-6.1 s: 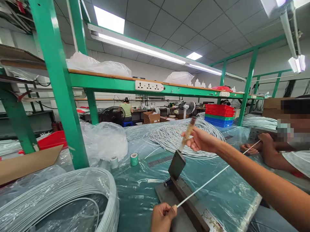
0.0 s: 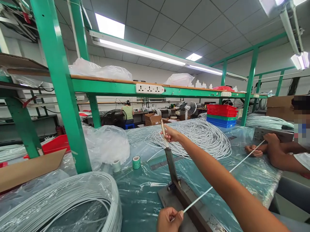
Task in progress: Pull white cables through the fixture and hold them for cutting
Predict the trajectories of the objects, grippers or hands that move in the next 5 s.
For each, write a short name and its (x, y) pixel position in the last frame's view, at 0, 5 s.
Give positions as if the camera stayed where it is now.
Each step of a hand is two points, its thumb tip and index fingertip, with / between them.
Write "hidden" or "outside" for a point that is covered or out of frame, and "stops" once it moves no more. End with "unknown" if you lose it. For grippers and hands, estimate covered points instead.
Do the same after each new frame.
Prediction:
white cable: (211, 188) (219, 182)
right hand: (165, 123)/(161, 133) (166, 229)/outside

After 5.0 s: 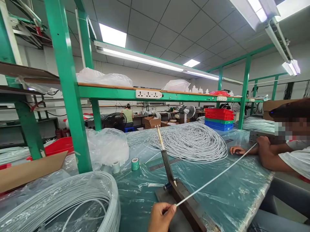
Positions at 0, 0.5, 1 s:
cutter lever with wooden handle: (164, 153) (163, 152) (171, 152)
right hand: (159, 219)/(157, 225) (162, 130)/(161, 136) (173, 124)/(169, 134)

